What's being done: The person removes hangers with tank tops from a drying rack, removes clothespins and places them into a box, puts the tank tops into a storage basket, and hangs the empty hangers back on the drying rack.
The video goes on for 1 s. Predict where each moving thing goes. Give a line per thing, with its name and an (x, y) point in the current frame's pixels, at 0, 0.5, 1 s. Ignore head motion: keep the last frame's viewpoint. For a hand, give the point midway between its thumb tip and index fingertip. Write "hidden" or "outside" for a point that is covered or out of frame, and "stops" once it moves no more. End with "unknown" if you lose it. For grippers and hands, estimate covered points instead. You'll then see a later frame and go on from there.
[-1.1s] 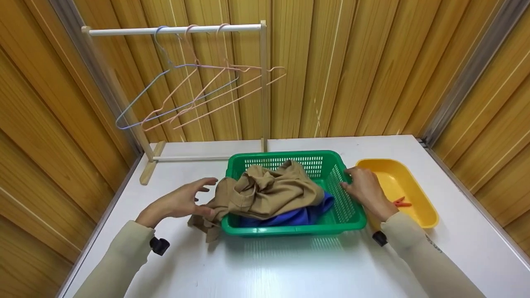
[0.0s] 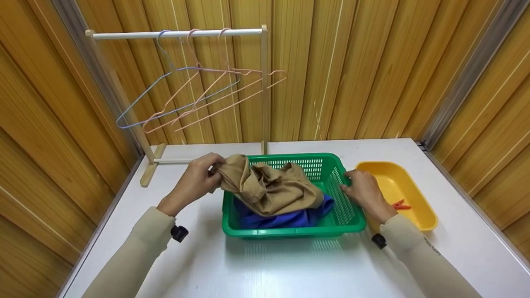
khaki tank top: (269, 187) (281, 188) (280, 193)
left hand: (228, 172) (261, 166) (254, 186)

